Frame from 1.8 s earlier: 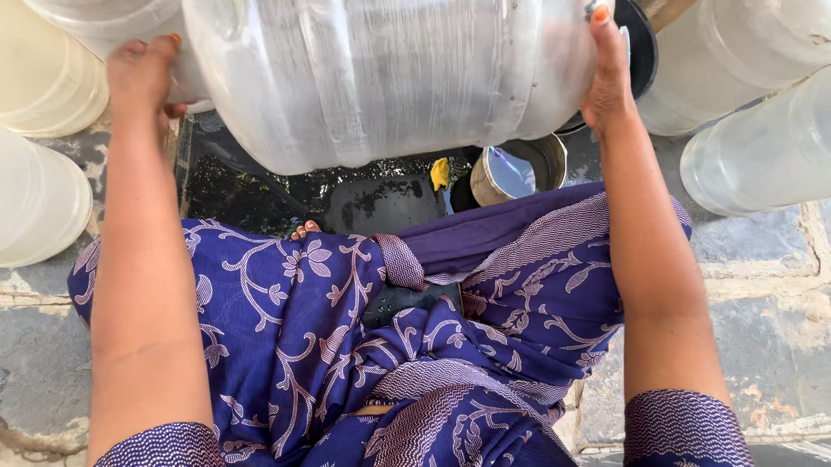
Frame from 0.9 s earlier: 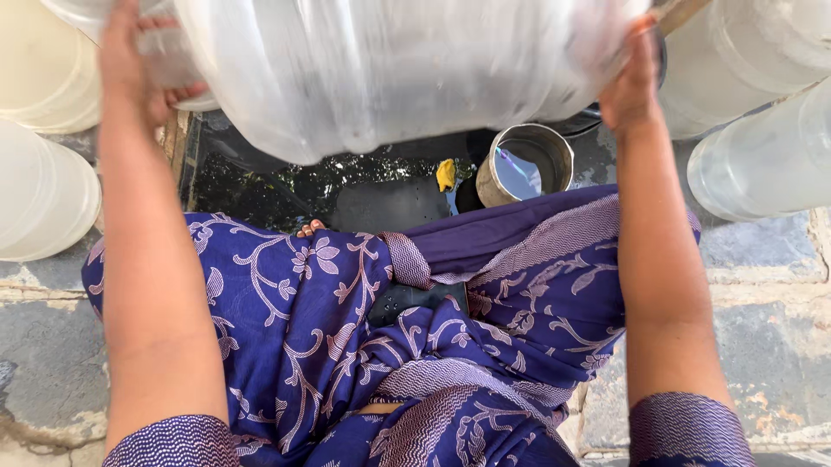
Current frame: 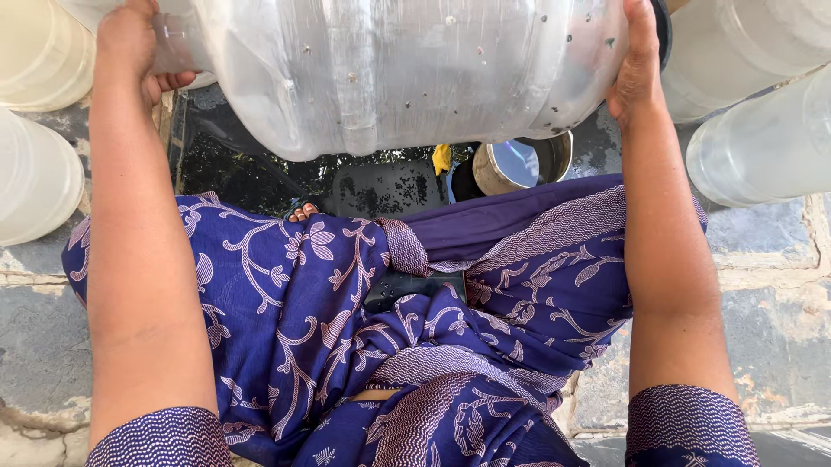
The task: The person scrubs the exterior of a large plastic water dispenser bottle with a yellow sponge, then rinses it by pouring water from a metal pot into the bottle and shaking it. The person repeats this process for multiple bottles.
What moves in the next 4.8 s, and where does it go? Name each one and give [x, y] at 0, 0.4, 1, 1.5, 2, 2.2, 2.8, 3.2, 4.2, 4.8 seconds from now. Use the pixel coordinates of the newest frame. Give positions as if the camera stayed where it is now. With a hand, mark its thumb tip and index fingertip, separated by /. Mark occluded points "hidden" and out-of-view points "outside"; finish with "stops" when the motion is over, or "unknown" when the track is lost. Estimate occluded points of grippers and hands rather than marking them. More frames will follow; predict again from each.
large clear plastic water bottle: [405, 54] [413, 40] [402, 52] [414, 38] [400, 56] [401, 51] [406, 64] [412, 79] [422, 94] [423, 90]
left hand: outside/[164, 5] outside/[170, 1] outside/[175, 17] outside outside/[169, 10] outside/[167, 6] [176, 1]/[182, 35] [194, 12]/[197, 43] [234, 27]/[238, 75] [226, 27]/[232, 75]
right hand: [645, 7]/outside [681, 11]/outside [645, 5]/outside [732, 10]/outside [637, 10]/outside [649, 6]/outside [634, 10]/[594, 10] [643, 20]/[604, 23] [614, 40]/[613, 37] [610, 26]/[610, 33]

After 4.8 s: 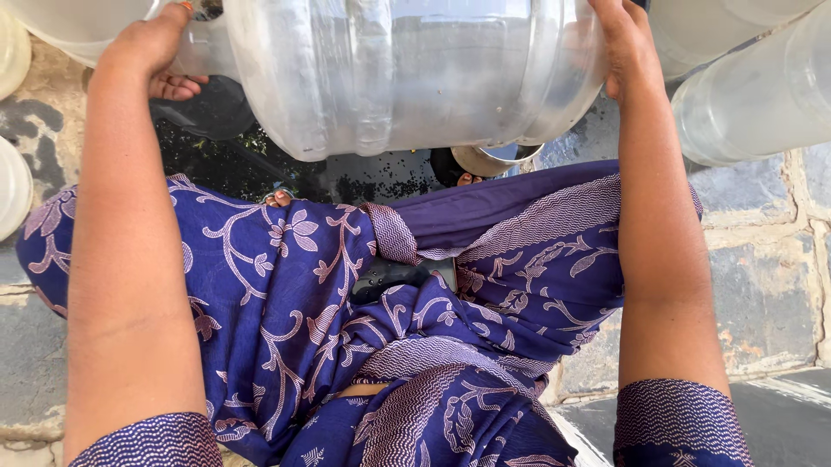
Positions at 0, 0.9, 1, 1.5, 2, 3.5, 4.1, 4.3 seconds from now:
large clear plastic water bottle: [405, 67] [425, 75] [427, 80] [438, 83] [434, 80] [345, 21] [385, 5] [368, 4]
left hand: [185, 3]/[196, 57] [230, 51]/[243, 89] [238, 55]/[248, 93] [249, 58]/[261, 103] [245, 65]/[255, 107] outside outside outside
right hand: outside [456, 48]/outside [353, 117]/[375, 30] [461, 27]/outside outside/[606, 29] outside outside outside

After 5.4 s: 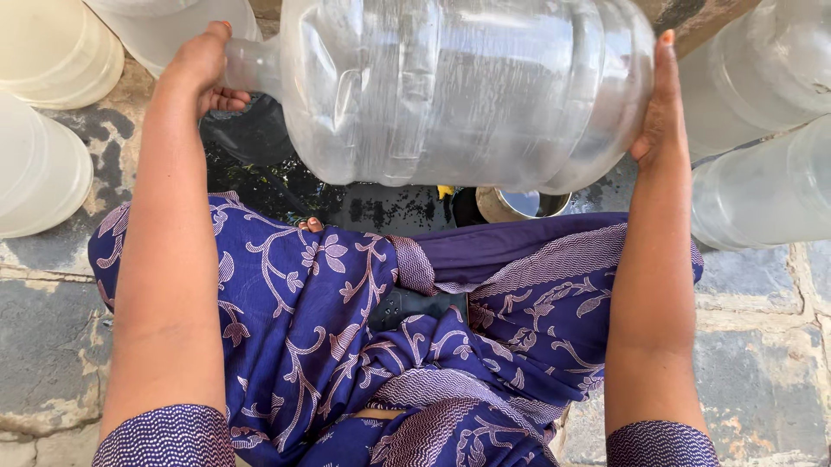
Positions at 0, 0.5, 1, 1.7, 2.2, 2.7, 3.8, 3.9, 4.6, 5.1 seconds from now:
large clear plastic water bottle: [452, 84] [456, 64] [447, 68] [454, 63] [451, 71] [446, 71] [461, 52] [464, 51] [444, 64] [473, 46]
left hand: [221, 23]/[236, 53] [225, 15]/[234, 28] [211, 2]/[223, 12] outside/[231, 8] [209, 0]/[216, 4] outside/[213, 4] outside outside outside/[221, 18] outside
right hand: [683, 40]/[636, 35] [672, 52]/[642, 32] [673, 48]/[641, 21] [695, 69]/[658, 30] [695, 63]/[654, 29] [690, 58]/[653, 25] [739, 73]/[685, 37] [746, 67]/[673, 45] [677, 63]/[628, 54] [748, 87]/[694, 44]

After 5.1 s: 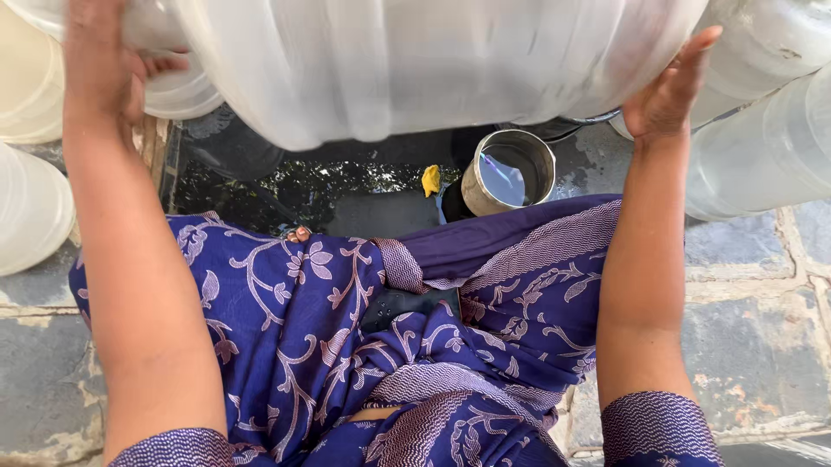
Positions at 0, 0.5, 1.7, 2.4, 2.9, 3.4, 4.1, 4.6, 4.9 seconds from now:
large clear plastic water bottle: [426, 42] [393, 55] [397, 66] [394, 70] [398, 97] [403, 106] [401, 84] [403, 84] [410, 35]
left hand: [118, 8]/outside [100, 10]/[114, 3] [98, 1]/[127, 7] [97, 11]/[118, 16] [145, 50]/[161, 79] [140, 44]/[159, 75] [158, 27]/[172, 59] [178, 37]/[193, 64] [113, 2]/outside
right hand: [700, 54]/[645, 16] [660, 54]/[615, 20] [658, 41]/[623, 6] [655, 43]/[617, 13] [639, 47]/[592, 31] [635, 45]/[590, 31] [641, 39]/[573, 34] [623, 30]/[582, 24] [710, 35]/outside

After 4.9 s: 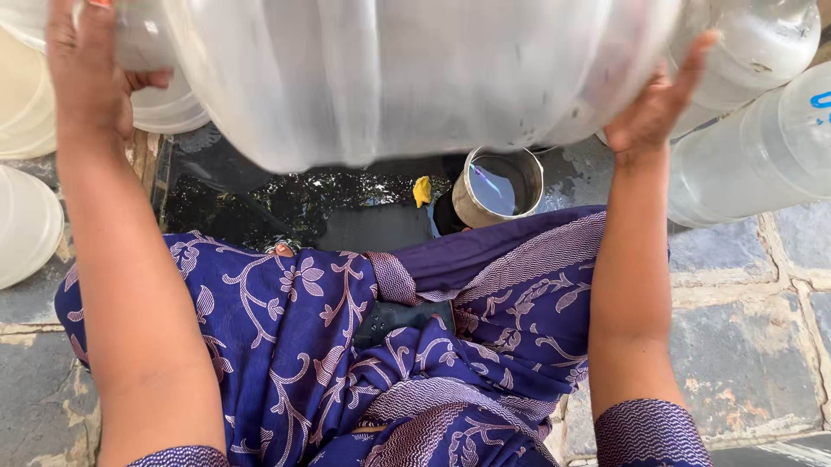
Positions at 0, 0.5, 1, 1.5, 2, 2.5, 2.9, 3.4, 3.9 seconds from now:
large clear plastic water bottle: [405, 54] [383, 85] [382, 94] [411, 75] [421, 60] [396, 91] [390, 91] [396, 99] [395, 65]
left hand: [111, 20]/[121, 3] [144, 48]/[154, 50] [149, 49]/[166, 74] [124, 32]/[157, 57] [120, 38]/[129, 40] [166, 59]/[169, 62] [158, 49]/[160, 52] [178, 67]/[186, 72] [107, 27]/[133, 33]
right hand: [694, 57]/[628, 19] [637, 58]/[587, 30] [589, 57]/[557, 56] [674, 54]/[626, 11] [694, 66]/[624, 17] [594, 59]/[561, 39] [601, 58]/[573, 35] [609, 49]/[571, 31] [656, 62]/[612, 23]

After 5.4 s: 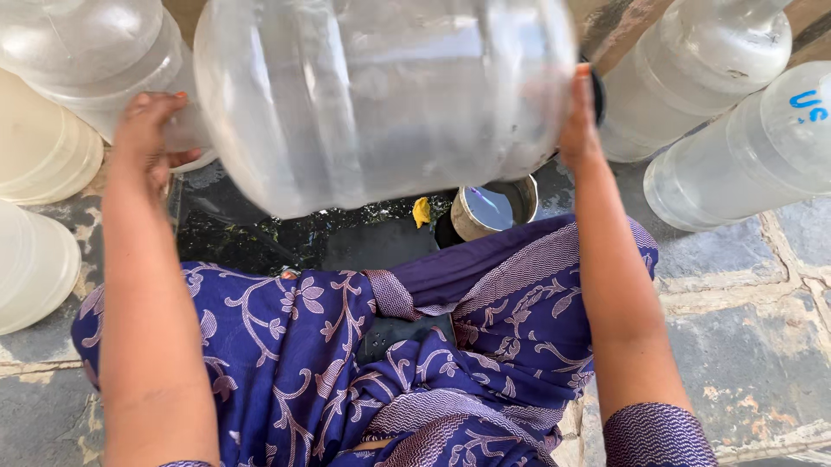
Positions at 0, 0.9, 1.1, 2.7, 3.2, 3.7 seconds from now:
large clear plastic water bottle: [377, 97] [347, 114] [337, 103] [315, 24] [369, 82] [359, 87]
left hand: [174, 97]/[172, 98] [148, 86]/[142, 89] [90, 54]/[84, 44] outside unknown
right hand: [588, 74]/[543, 68] [541, 79]/[516, 86] [529, 79]/[507, 91] unknown

